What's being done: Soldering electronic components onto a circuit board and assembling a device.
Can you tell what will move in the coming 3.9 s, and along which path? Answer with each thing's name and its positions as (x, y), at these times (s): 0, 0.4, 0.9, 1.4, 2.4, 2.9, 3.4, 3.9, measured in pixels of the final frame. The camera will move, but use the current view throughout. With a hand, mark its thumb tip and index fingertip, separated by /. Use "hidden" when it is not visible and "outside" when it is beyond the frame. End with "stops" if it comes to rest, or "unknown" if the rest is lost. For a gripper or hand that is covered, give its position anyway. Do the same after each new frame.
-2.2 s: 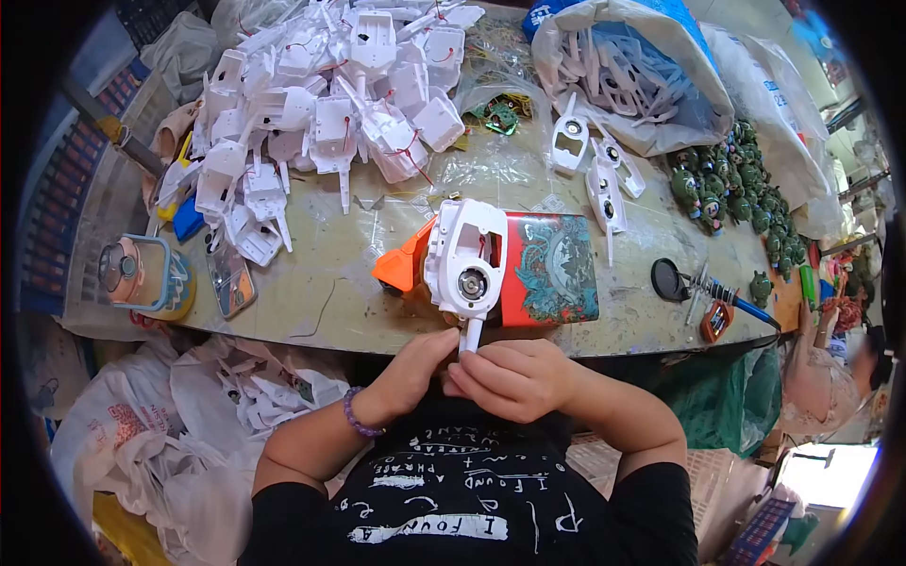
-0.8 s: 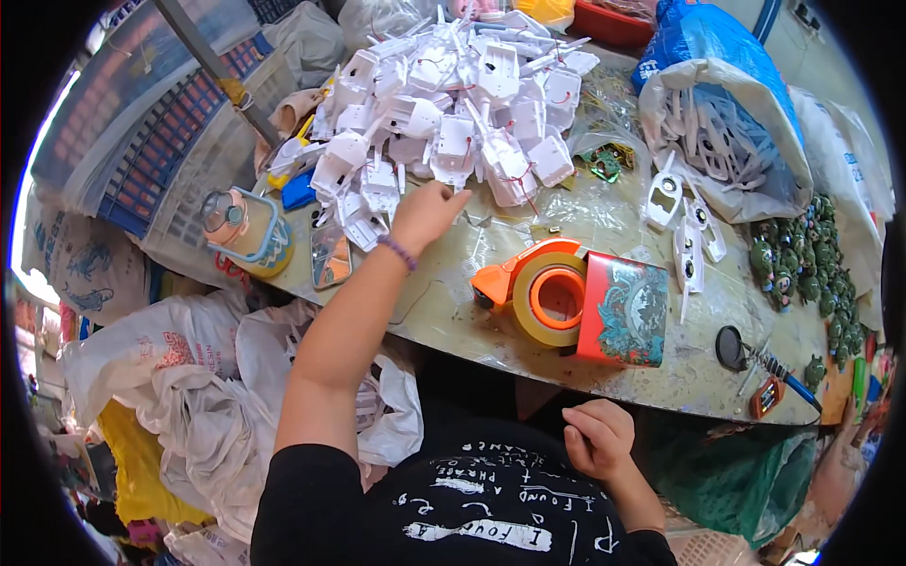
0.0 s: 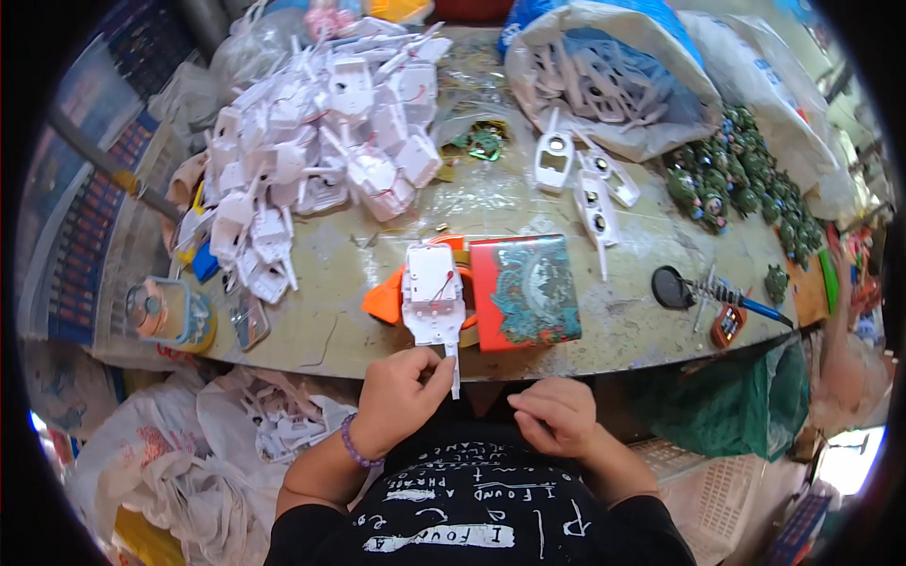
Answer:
white front shell with speaker: (596, 216) (594, 203) (585, 220) (589, 243) (593, 251) stops
green circuit board with yellow wires: hidden hidden hidden hidden (516, 261) (515, 308) (502, 303) (498, 310)
left hand: (448, 363)/(436, 373) (440, 377)/(423, 379) (350, 200)/(356, 184) (437, 181)/(444, 171) (495, 204)/(511, 202) (517, 359)/(523, 260) (504, 337)/(512, 264) (490, 356)/(509, 265)
right hand: (518, 408)/(516, 397) (586, 223)/(595, 216) (578, 264)/(584, 256) (587, 276)/(594, 269) (520, 282)/(527, 236) (530, 329)/(541, 309) (549, 337)/(557, 316) (586, 318)/(589, 284)

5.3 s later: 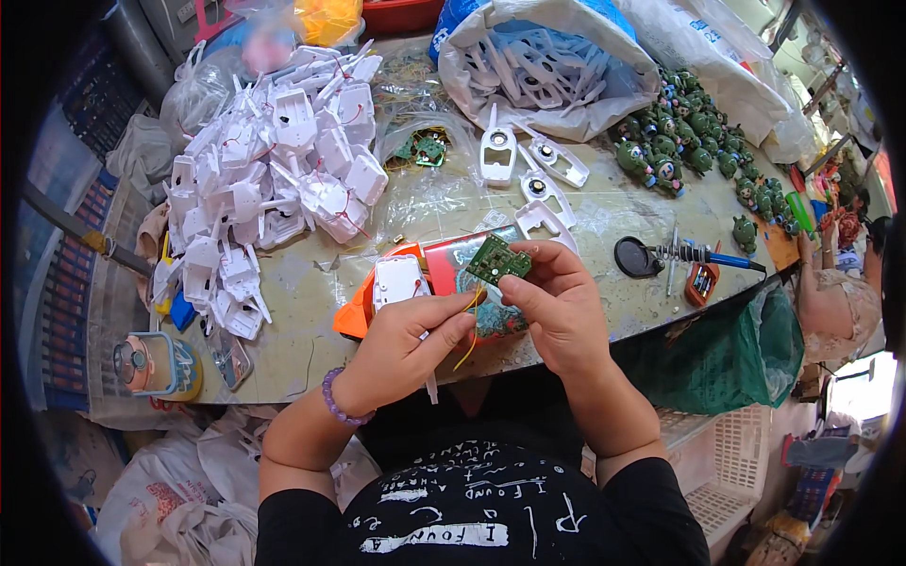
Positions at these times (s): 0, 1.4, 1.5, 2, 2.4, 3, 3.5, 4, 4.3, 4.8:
green circuit board with yellow wires: (497, 263) (466, 278) (467, 276) (464, 275) (478, 266) stops
left hand: (464, 323)/(476, 291) (438, 303)/(436, 292) (440, 305)/(439, 294) (441, 309)/(439, 301) (439, 302)/(440, 296) (447, 309)/(440, 300) (445, 307)/(440, 302) (442, 323)/(438, 313) (446, 301)/(442, 294) (432, 300)/(432, 293)
right hand: (506, 284)/(511, 243) (479, 302)/(476, 285) (469, 309)/(468, 291) (469, 301)/(471, 290) (478, 276)/(487, 242) (536, 295)/(548, 269) (483, 307)/(481, 291) (472, 309)/(467, 298) (541, 272)/(545, 257) (724, 249)/(721, 252)

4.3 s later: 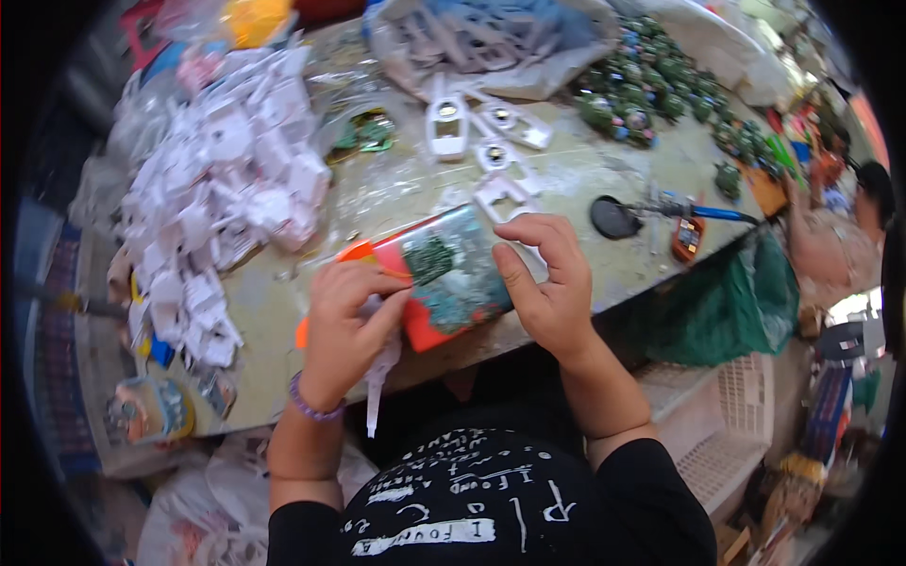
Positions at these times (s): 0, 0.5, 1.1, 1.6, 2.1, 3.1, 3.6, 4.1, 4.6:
blue-handled soldering iron: (688, 211) (686, 207) (685, 336) (485, 365) (495, 360) (479, 354) stops
right hand: (501, 254)/(502, 236) (706, 199)/(703, 202) (728, 369)/(725, 353) (512, 441)/(531, 409) (515, 428)/(535, 396) (495, 423)/(508, 390) (487, 427)/(501, 396) (487, 431)/(500, 401) (491, 435)/(505, 401)

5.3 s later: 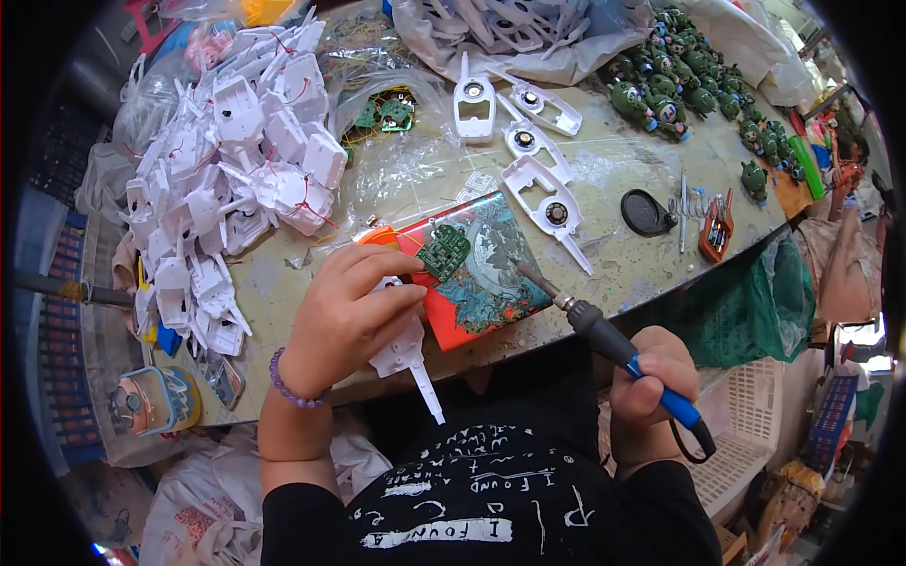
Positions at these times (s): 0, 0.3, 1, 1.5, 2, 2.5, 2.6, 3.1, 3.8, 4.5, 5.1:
green circuit board with yellow wires: (444, 252) (441, 254) (421, 256) (421, 274) stops
blue-handled soldering iron: (612, 342) (615, 354) (567, 348) (556, 349) (525, 357) (515, 362) (511, 363) (498, 370) (495, 383) (681, 283) (758, 214)
left hand: (401, 305)/(412, 294) (410, 288)/(414, 283) (409, 289)/(407, 286) (407, 305)/(400, 301) stops
right hand: (629, 393)/(642, 363) (637, 398)/(644, 364) (596, 392)/(610, 364) (601, 418)/(613, 368) (558, 417)/(580, 380) (542, 423)/(564, 387) (539, 424)/(561, 387) (532, 433)/(554, 404) (522, 453)/(539, 421) (729, 352)/(724, 322) (792, 202)/(782, 210)

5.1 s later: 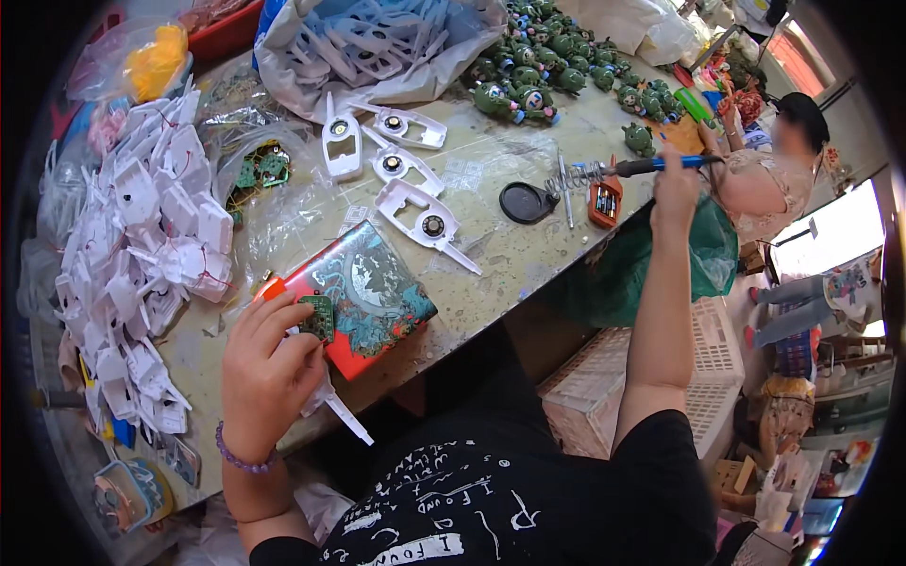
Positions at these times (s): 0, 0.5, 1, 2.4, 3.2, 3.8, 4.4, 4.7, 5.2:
white back shell with red wires: (307, 378) (307, 378) (287, 364) (305, 373) stops
white front shell with speaker: (418, 216) (418, 216) (418, 216) (418, 216) (418, 216) (345, 295) (354, 324) (361, 319) (366, 323)
green circuit board with yellow wires: (316, 317) (312, 323) (320, 322) (288, 380) hidden hidden hidden hidden hidden
blue-handled soldering iron: (634, 167) (594, 169) stops
left hand: (309, 351)/(303, 346) (275, 328)/(269, 313) (269, 338)/(263, 317) (251, 343)/(225, 288) (236, 316)/(244, 297) (288, 336)/(286, 317) (299, 342)/(298, 330) (313, 347)/(310, 336) (345, 328)/(339, 320)
right hand: (673, 146)/(664, 156) (590, 188)/(598, 183) (324, 311)/(318, 282) (270, 351)/(256, 310) (441, 207)/(443, 192) (376, 272)/(359, 255) (357, 298)/(330, 285) (377, 345)/(348, 269) (528, 228)/(530, 212)

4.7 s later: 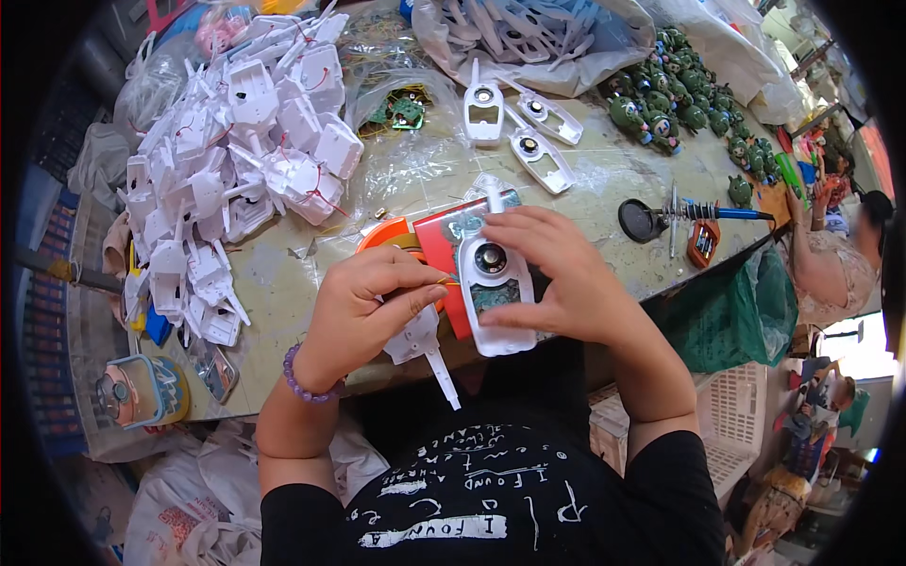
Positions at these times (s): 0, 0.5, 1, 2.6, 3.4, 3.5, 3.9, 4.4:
blue-handled soldering iron: (711, 212) (711, 212) (711, 212) (599, 345) (616, 343) (631, 341) (619, 342) (601, 343)
left hand: (435, 297)/(436, 285) (473, 288)/(470, 277) (457, 281)/(454, 274) (471, 283)/(466, 281) stops
right hand: (495, 313)/(492, 231) (655, 248)/(660, 234) (725, 214)/(727, 211) (612, 399)/(623, 364) (613, 400)/(636, 369) (632, 401)/(650, 366) (634, 399)/(643, 363) (599, 396)/(617, 363)

